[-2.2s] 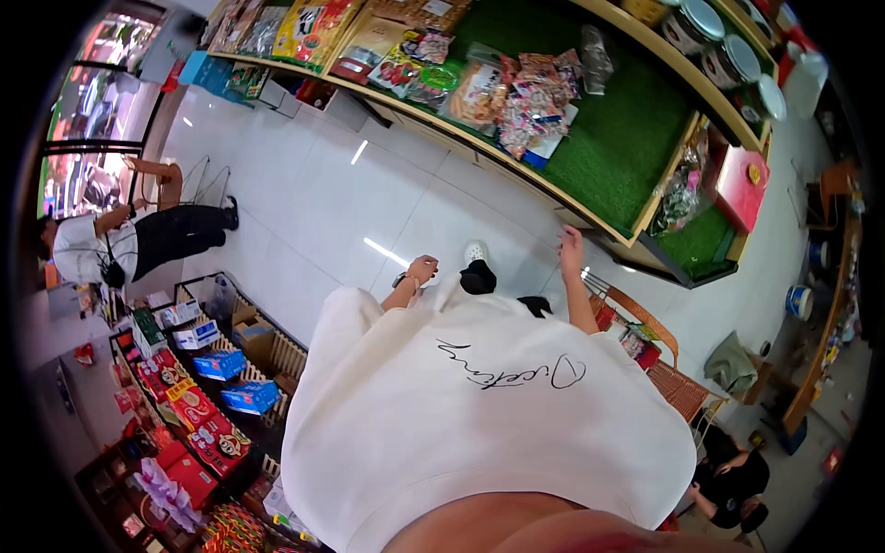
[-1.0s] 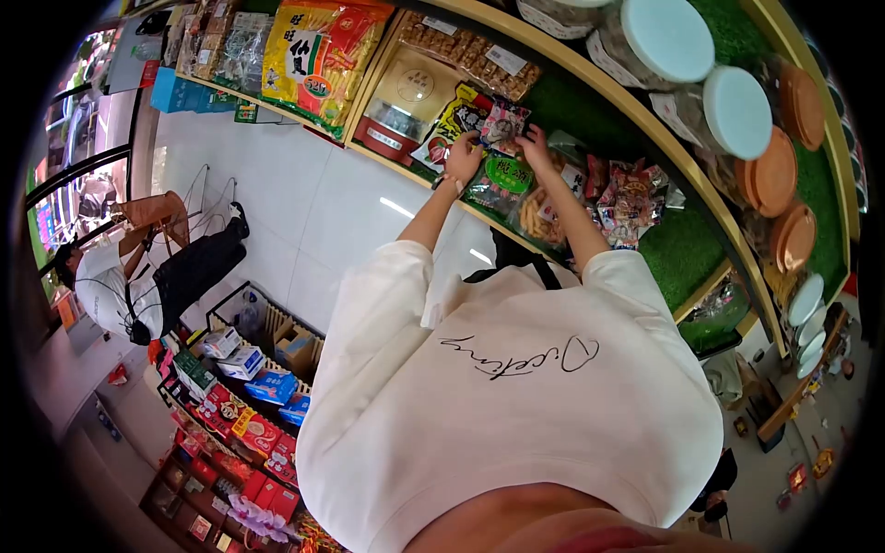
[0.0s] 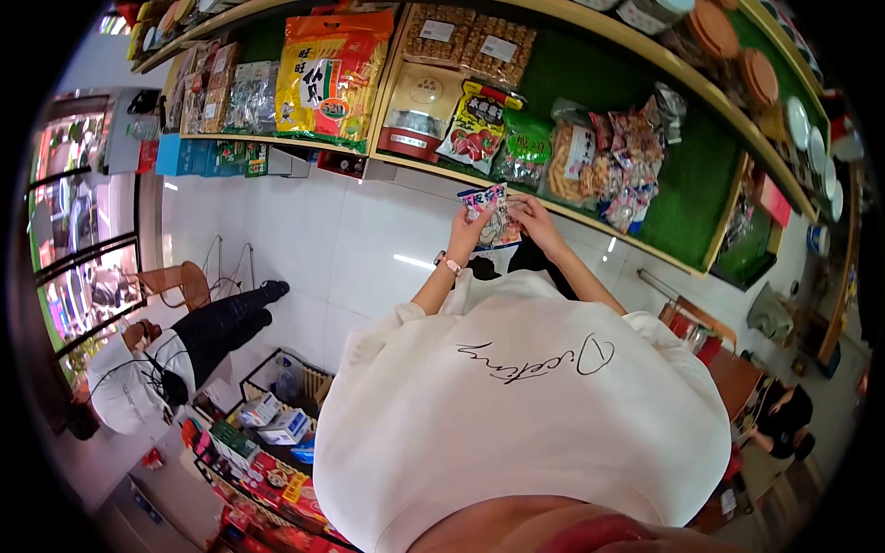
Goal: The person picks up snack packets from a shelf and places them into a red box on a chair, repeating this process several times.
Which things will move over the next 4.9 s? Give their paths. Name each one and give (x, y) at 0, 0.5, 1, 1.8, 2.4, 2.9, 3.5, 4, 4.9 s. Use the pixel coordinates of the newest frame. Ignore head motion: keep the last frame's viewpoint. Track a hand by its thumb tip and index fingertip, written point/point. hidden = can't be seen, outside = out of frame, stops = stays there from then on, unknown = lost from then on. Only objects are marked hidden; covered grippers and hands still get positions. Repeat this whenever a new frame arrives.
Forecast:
pink and white snack packet with navy edges: (491, 217) (529, 283) (621, 389) (660, 406) (685, 360) stops
left hand: (490, 210)/(486, 206) (545, 296)/(542, 282) (636, 409)/(637, 398) (669, 417)/(668, 413) (690, 355)/(689, 356) (690, 345)/(686, 343) (698, 347)/(692, 345) (636, 372)/(631, 369) (547, 358)/(547, 349)
right hand: (511, 212)/(509, 200) (553, 299)/(553, 288) (638, 415)/(634, 403) (666, 424)/(663, 417) (692, 367)/(687, 363) (690, 360)/(686, 359) (684, 368)/(678, 369) (667, 392)/(663, 393) (605, 347)/(602, 343)

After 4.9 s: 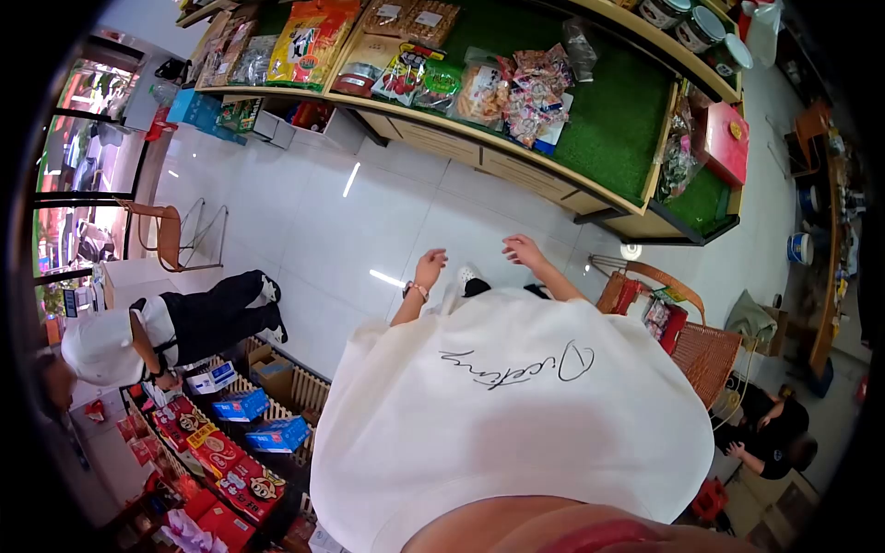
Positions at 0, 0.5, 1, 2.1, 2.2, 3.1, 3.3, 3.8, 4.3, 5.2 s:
orange snack packet with red edges: hidden hidden hidden (525, 67) (525, 68) (578, 246) (603, 293) (657, 378) (654, 382) (641, 318)
left hand: (443, 257)/(446, 252) (483, 204)/(488, 202) (500, 102)/(502, 103) (512, 89)/(509, 86) (517, 81)/(512, 79) (576, 242)/(574, 238) (600, 289)/(598, 286) (656, 367)/(652, 366) (649, 371)/(647, 367) (636, 307)/(632, 302)
right hand: (507, 241)/(506, 242) (495, 201)/(491, 203) (535, 93)/(534, 94) (532, 67)/(522, 74) (527, 68)/(520, 76) (585, 250)/(578, 246) (603, 298)/(596, 293) (652, 378)/(645, 373) (646, 377)/(637, 375) (631, 314)/(626, 317)

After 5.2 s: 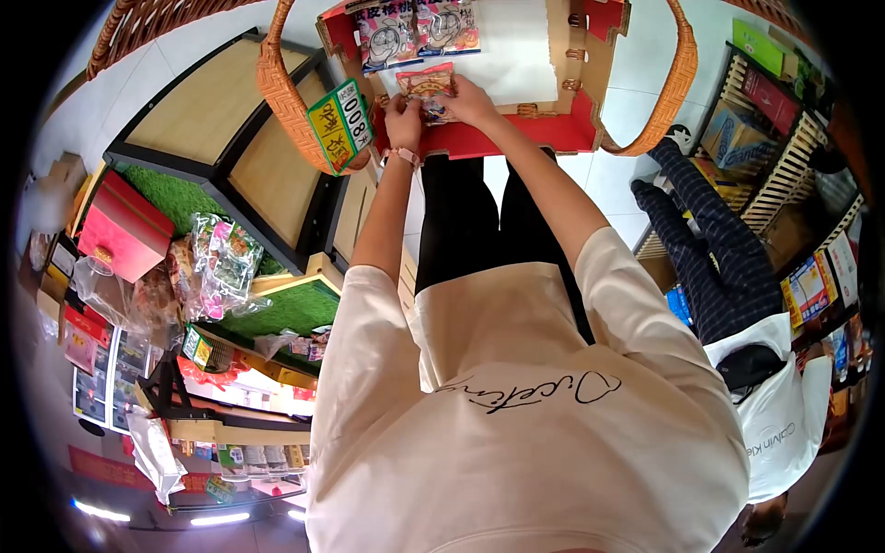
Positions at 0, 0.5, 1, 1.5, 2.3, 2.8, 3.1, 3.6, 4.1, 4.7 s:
orange snack packet with red edges: (429, 94) (399, 90) stops
orange snack packet with red edges: (344, 350) (344, 350) (344, 350) (344, 350) (344, 350) (344, 350) (344, 350) (344, 350) (344, 350) (354, 396)
left hand: (416, 102)/(412, 99) (397, 113)/(406, 110) (390, 116)/(399, 111) (457, 240)/(459, 225) (468, 338)/(468, 328) (488, 351)/(488, 341) (482, 341)/(485, 333) (379, 374)/(380, 366) (341, 358)/(343, 352) (356, 408)/(358, 408)
right hand: (436, 98)/(445, 84) (411, 98)/(423, 81) (419, 97)/(439, 83) (578, 138)/(567, 131) (397, 273)/(392, 266) (411, 352)/(408, 346) (403, 359)/(400, 354) (355, 378)/(356, 373) (342, 364)/(337, 360) (339, 407)/(335, 396)

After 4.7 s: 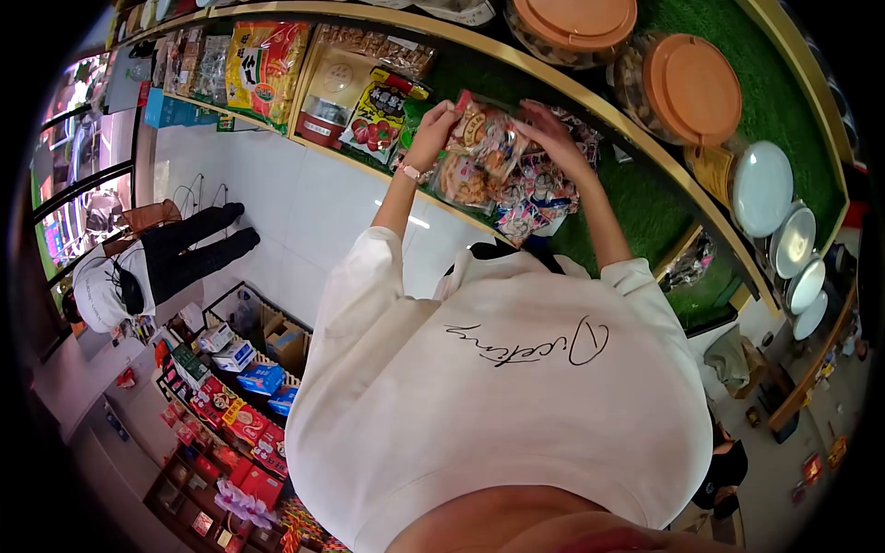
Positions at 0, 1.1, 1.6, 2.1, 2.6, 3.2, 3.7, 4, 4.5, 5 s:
orange snack packet with red edges: (485, 137) (469, 375) (530, 423) (583, 463) (597, 447) (600, 383) (600, 376) (603, 378) (601, 380) (601, 386)
left hand: (457, 111)/(456, 119) (447, 373)/(460, 364) (522, 426)/(528, 416) (582, 465)/(586, 459) (598, 450)/(600, 443) (599, 381)/(605, 370) (600, 371)/(602, 364) (602, 375)/(603, 370) (605, 372)/(604, 365) (590, 391)/(590, 384)
right hand: (523, 125)/(523, 109) (470, 393)/(478, 370) (520, 435)/(532, 420) (572, 466)/(580, 460) (587, 447)/(592, 443) (595, 387)/(596, 383) (597, 378)/(594, 377) (599, 383)/(600, 380) (597, 387)/(594, 382) (582, 426)/(582, 419)

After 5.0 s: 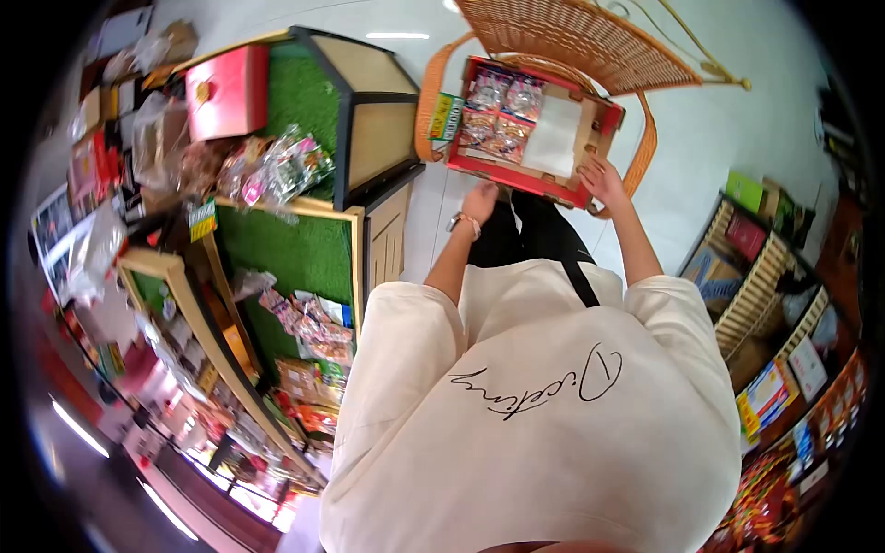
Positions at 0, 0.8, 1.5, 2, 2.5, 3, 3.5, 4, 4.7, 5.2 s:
left hand: (493, 189)/(490, 184) (387, 364)/(382, 356) outside outside outside outside outside outside outside outside
right hand: (597, 155)/(588, 154) (340, 316)/(335, 311) outside outside outside outside outside outside outside outside

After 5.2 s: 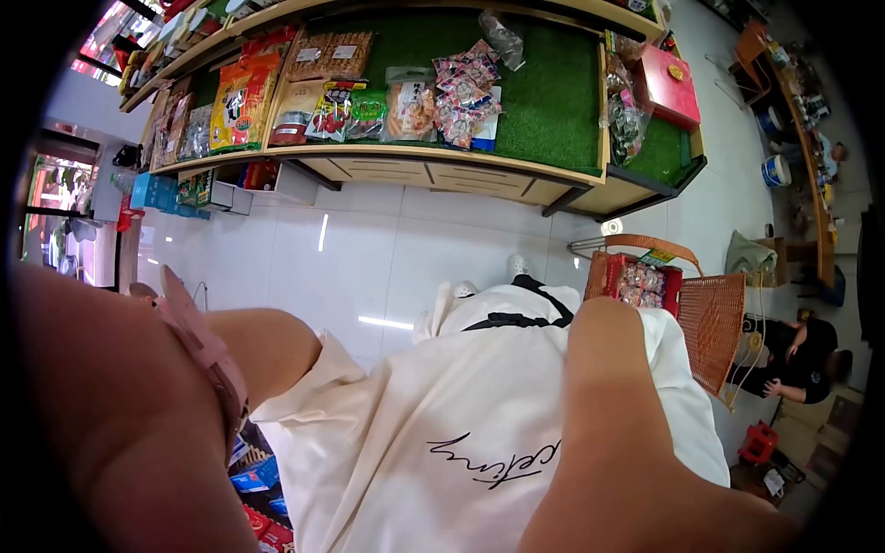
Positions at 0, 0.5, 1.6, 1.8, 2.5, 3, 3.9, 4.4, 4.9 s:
pink and white snack packet with navy edges: (456, 129) (456, 129) (456, 129) (456, 129) (459, 116) (471, 90) (550, 297) (578, 378) (647, 362)
right hand: (641, 520)/(602, 519) (579, 517)/(536, 516) (494, 148)/(497, 152) (479, 136)/(485, 139) (460, 124)/(467, 119) (477, 77)/(480, 85) (552, 311)/(546, 306) (581, 395)/(575, 385) (649, 372)/(639, 367)

